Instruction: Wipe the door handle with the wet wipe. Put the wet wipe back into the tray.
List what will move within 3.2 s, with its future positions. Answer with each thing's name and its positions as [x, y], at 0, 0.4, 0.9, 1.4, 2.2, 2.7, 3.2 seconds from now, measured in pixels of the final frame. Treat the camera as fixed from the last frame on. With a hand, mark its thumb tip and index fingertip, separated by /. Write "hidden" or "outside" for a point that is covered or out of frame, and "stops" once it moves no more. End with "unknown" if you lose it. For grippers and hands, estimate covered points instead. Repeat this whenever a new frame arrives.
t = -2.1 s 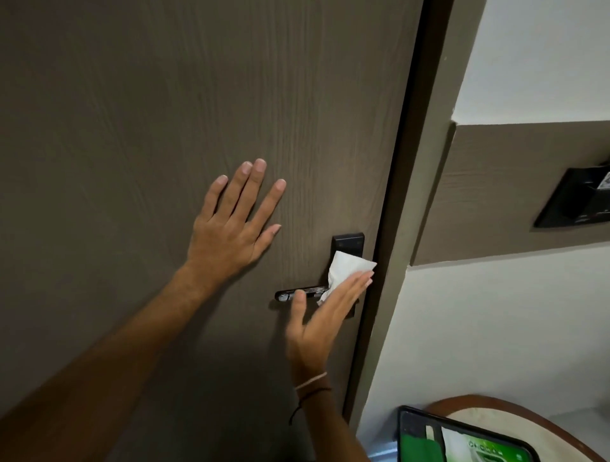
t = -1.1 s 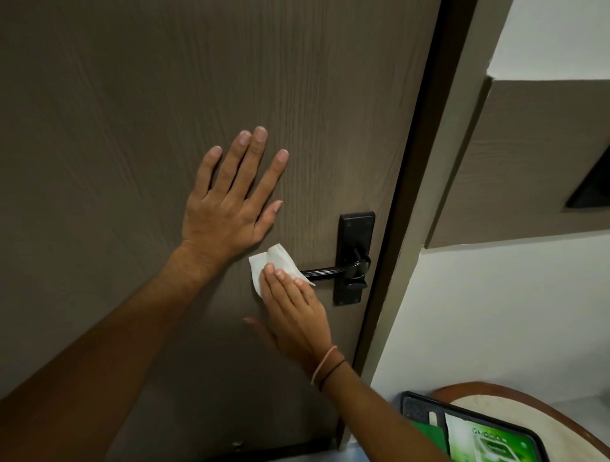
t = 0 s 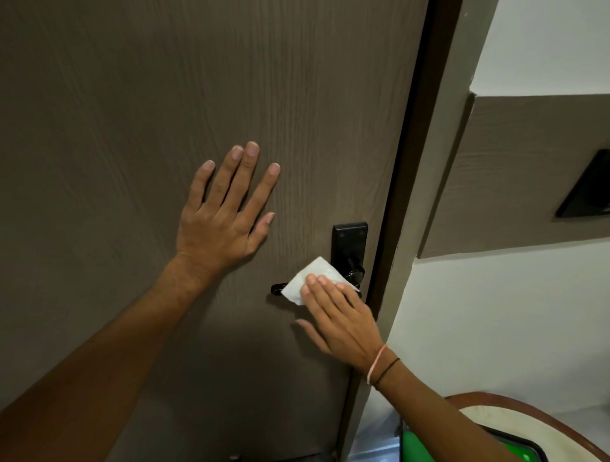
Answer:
white wet wipe: [315, 280] [333, 278] [303, 288] [317, 277] [335, 339] [534, 409] outside
left hand: [268, 207]/[265, 160] [267, 207]/[265, 161] [266, 207]/[263, 160] [266, 207]/[264, 162] [290, 226]/[282, 193] [516, 413]/[520, 416] outside
right hand: [300, 315]/[309, 277] [303, 301]/[326, 263] [262, 305]/[284, 278] [316, 298]/[311, 273] [357, 330]/[340, 309] [555, 408]/[535, 402] outside

